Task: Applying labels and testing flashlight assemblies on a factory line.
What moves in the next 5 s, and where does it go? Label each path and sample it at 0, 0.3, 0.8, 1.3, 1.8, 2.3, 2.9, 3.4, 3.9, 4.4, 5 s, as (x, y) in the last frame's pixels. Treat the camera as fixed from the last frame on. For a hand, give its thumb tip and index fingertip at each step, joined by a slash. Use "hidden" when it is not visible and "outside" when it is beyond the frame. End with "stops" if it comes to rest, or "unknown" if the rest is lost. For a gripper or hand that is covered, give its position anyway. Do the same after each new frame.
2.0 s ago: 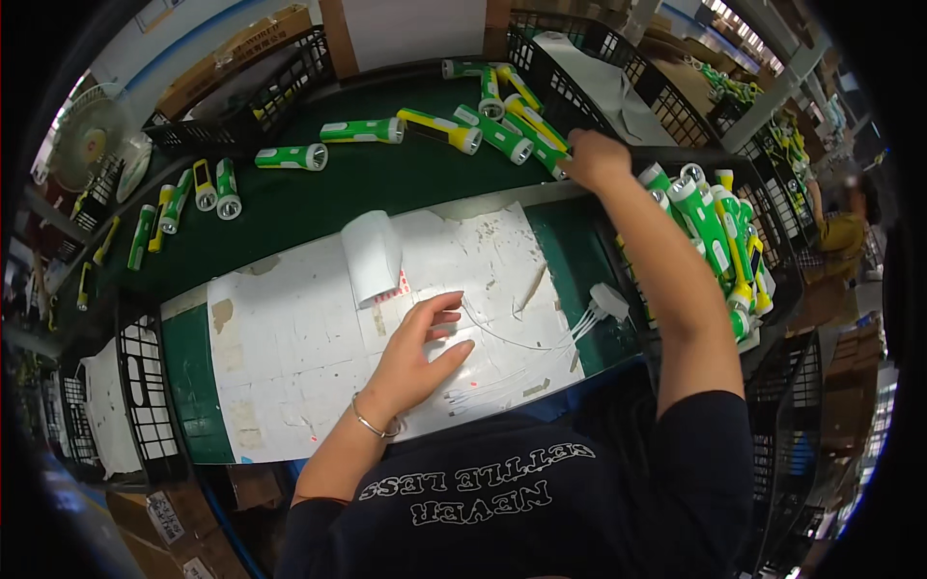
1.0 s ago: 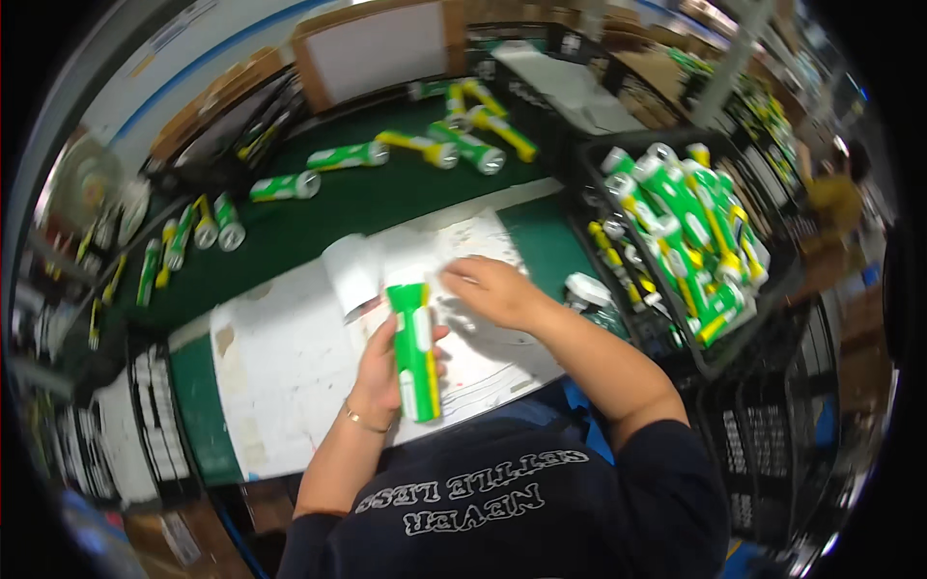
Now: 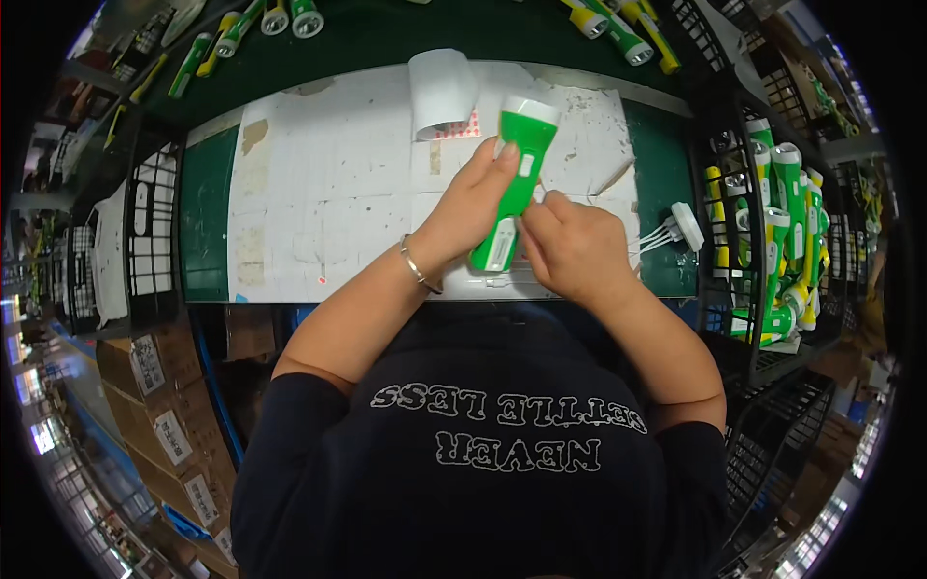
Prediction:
green and yellow flashlight: (513, 185) (460, 187) (499, 178) (511, 207) (508, 199) (492, 173) (509, 171) (510, 166) (503, 183) (533, 216) (586, 219)
white charging cable: (562, 222) (565, 225) (557, 207) (558, 203) (559, 200) (559, 197) (572, 186) (568, 188) hidden hidden hidden
left hand: (500, 149)/(521, 155) (438, 135)/(473, 154) (510, 155)/(515, 142) (501, 229)/(510, 178) (470, 254)/(477, 202) (493, 226)/(478, 169) (504, 223)/(488, 163) (500, 213)/(485, 152) (526, 225)/(507, 160) (557, 264)/(556, 194) (568, 276)/(566, 198)
right hand: (523, 235)/(529, 231) (475, 310)/(495, 298) (547, 202)/(580, 227) (560, 233)/(555, 159) (550, 226)/(546, 160) (528, 194)/(540, 177) (544, 181)/(544, 191) (539, 182)/(544, 197) (537, 234)/(555, 172) (540, 247)/(553, 195) (546, 271)/(551, 223)

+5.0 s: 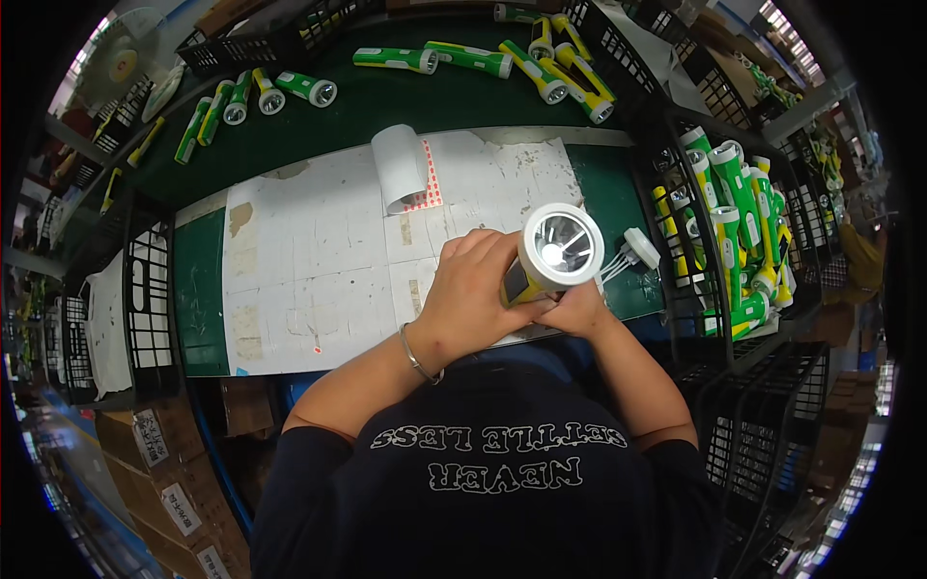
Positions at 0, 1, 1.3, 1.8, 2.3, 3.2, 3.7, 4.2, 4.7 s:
green and yellow flashlight: (550, 258) (786, 266) hidden hidden hidden hidden hidden hidden hidden
green and yellow flashlight: (578, 91) (578, 91) (578, 91) (578, 91) (578, 91) (605, 85) (467, 239) (449, 244) (493, 284)
white charging cable: hidden (545, 266) (545, 266) (545, 266) (545, 266) (545, 266) (545, 266) (525, 260) (552, 280)
left hand: (542, 309)/(530, 242) (478, 256)/(481, 200) (594, 228)/(588, 184) (690, 206)/(678, 190) (717, 203)/(690, 168) (507, 203)/(499, 174) (472, 201)/(488, 204) (445, 200)/(466, 211) (470, 197)/(500, 196)
right hand: (523, 310)/(521, 267) (775, 273)/(787, 282) (787, 314)/(781, 329) (792, 312)/(790, 315) (797, 310)/(793, 317) (610, 96)/(628, 79) (555, 161)/(549, 182) (522, 248)/(518, 264) (492, 352)/(474, 356)

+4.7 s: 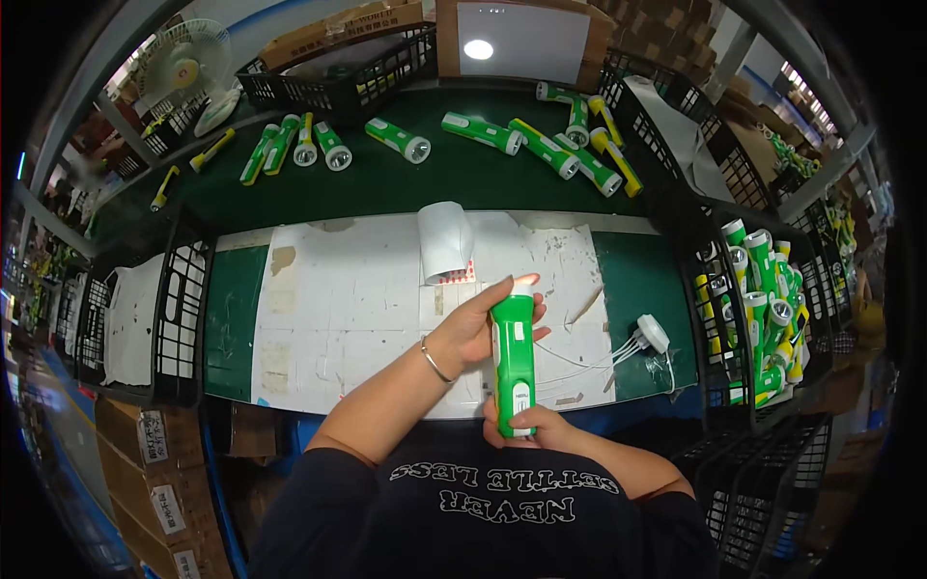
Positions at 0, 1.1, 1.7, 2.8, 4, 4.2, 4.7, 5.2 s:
green and yellow flashlight: (514, 359) (499, 324) (496, 318) (494, 311) (459, 288) (459, 288) (431, 296) (425, 300)
white charging cable: (568, 360) (568, 360) (536, 347) (532, 341) (544, 346) stops
left hand: (503, 278)/(529, 278) (503, 298)/(509, 299) (475, 280)/(500, 288) (489, 286)/(493, 272) (439, 266)/(467, 258) (449, 269)/(462, 250) (416, 272)/(429, 259) (412, 277)/(422, 263)
right hand: (507, 419)/(489, 421) (511, 373)/(497, 389) (512, 380)/(521, 372) (514, 362)/(514, 353) (480, 397)/(491, 399) (480, 400)/(493, 403) (465, 407)/(477, 408) (459, 409)/(472, 410)

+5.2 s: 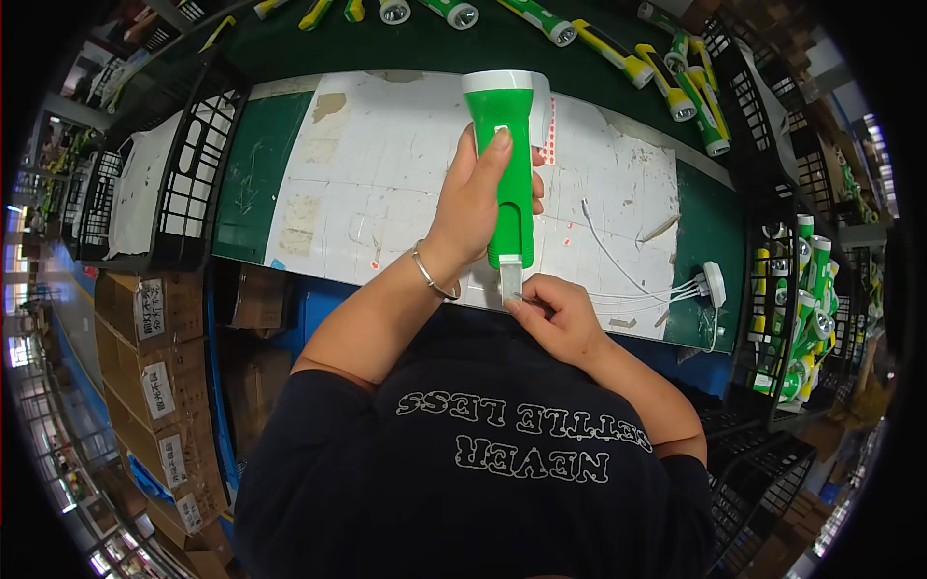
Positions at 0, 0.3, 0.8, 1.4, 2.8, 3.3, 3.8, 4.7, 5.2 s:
green and yellow flashlight: (507, 171) (541, 191) (536, 194) (501, 169) (128, 312) (133, 308) hidden hidden hidden
green and yellow flashlight: (705, 119) (705, 119) (705, 119) (705, 119) hidden hidden hidden (669, 132) (568, 243)
left hand: (504, 138)/(514, 128) (544, 228)/(537, 172) (543, 228)/(543, 180) (499, 150)/(503, 130) (132, 309)/(135, 310) (122, 327)/(117, 335) (277, 146)/(240, 121) (531, 162)/(523, 109) (569, 201)/(602, 215)

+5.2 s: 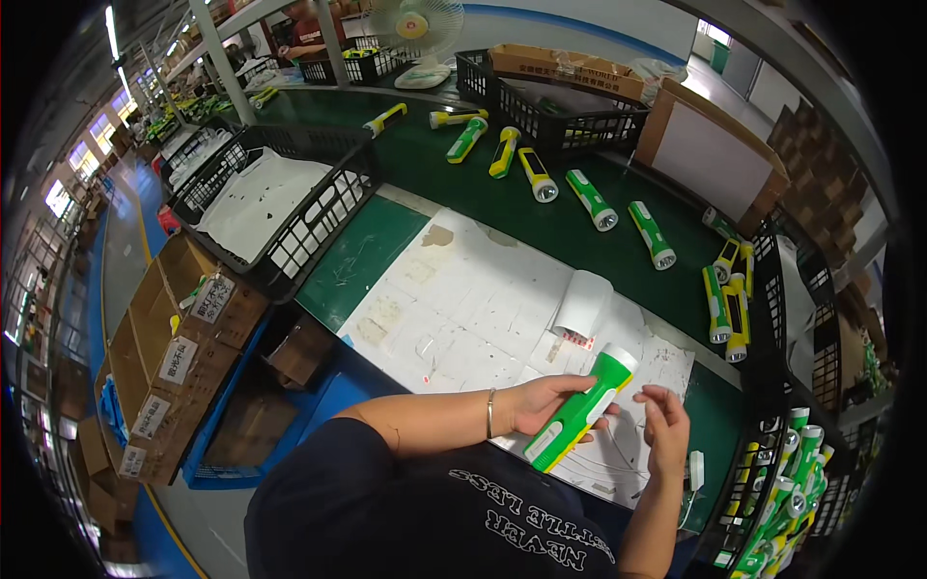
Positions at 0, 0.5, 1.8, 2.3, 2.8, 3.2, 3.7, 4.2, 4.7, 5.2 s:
green and yellow flashlight: (579, 410) (579, 394) (595, 410) (583, 430) (581, 426) (587, 383) (595, 383) (594, 372) (598, 376) (579, 369)
white charging cable: (623, 456) (625, 444) (630, 456) (630, 456) (630, 456) (630, 456) (608, 424) (614, 414) (623, 440) (619, 417)
left hand: (590, 377)/(612, 393) (583, 363)/(603, 384) (605, 377)/(616, 401) (626, 379)/(631, 379) (617, 380)/(626, 383) (596, 365)/(600, 367) (597, 352)/(606, 357) (605, 362)/(612, 344) (552, 383)/(580, 352) (558, 401)/(566, 368)
right hand: (647, 405)/(646, 390) (608, 429)/(607, 416) (553, 447)/(524, 462) (535, 461)/(522, 463) (527, 461)/(520, 468) (570, 435)/(554, 441) (586, 431)/(593, 424) (593, 399)/(618, 422) (613, 410)/(634, 358) (600, 397)/(615, 380)

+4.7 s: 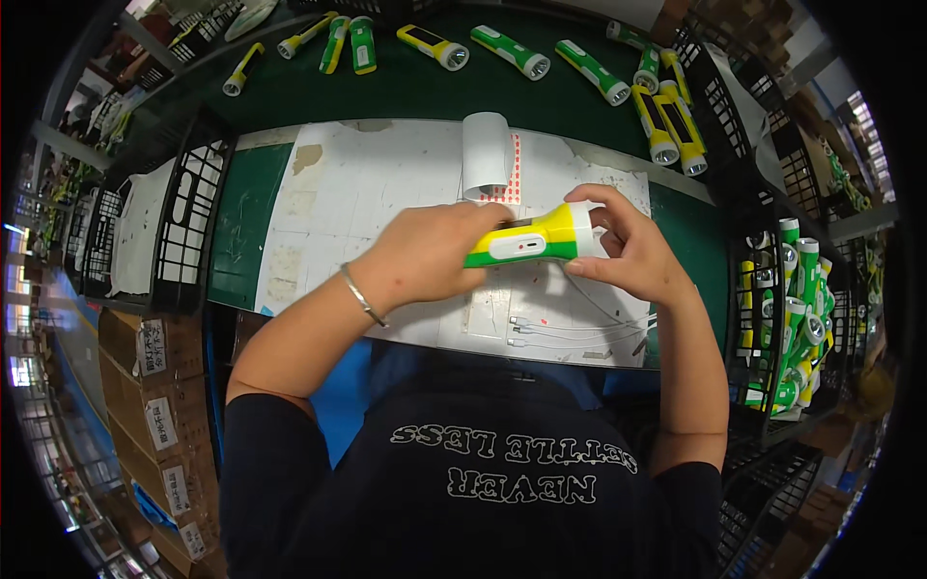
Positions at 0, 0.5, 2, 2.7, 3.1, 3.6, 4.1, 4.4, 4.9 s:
green and yellow flashlight: (532, 239) (512, 236) (548, 221) (823, 258) (795, 281) hidden hidden hidden hidden
green and yellow flashlight: (653, 124) (653, 124) (653, 124) (653, 124) (653, 124) (665, 125) (538, 254) (520, 253) (531, 243)
white charging cable: (597, 305) (584, 272) (593, 288) (607, 291) (607, 291) (607, 291) (602, 293) (599, 294) (589, 287)
left hand: (483, 264)/(503, 215) (502, 280)/(498, 237) (533, 253)/(535, 211) (537, 227)/(557, 208) (555, 242)/(567, 233) (523, 247)/(532, 229) (547, 222)/(565, 226) (521, 217)/(544, 232) (541, 208)/(549, 212)
right hand: (571, 273)/(573, 201) (553, 255)/(563, 231) (578, 266)/(576, 261) (796, 286)/(798, 294) (789, 270)/(804, 270) (666, 138)/(689, 126) (616, 188)/(610, 207) (583, 263)/(569, 273) (564, 281)/(569, 281)

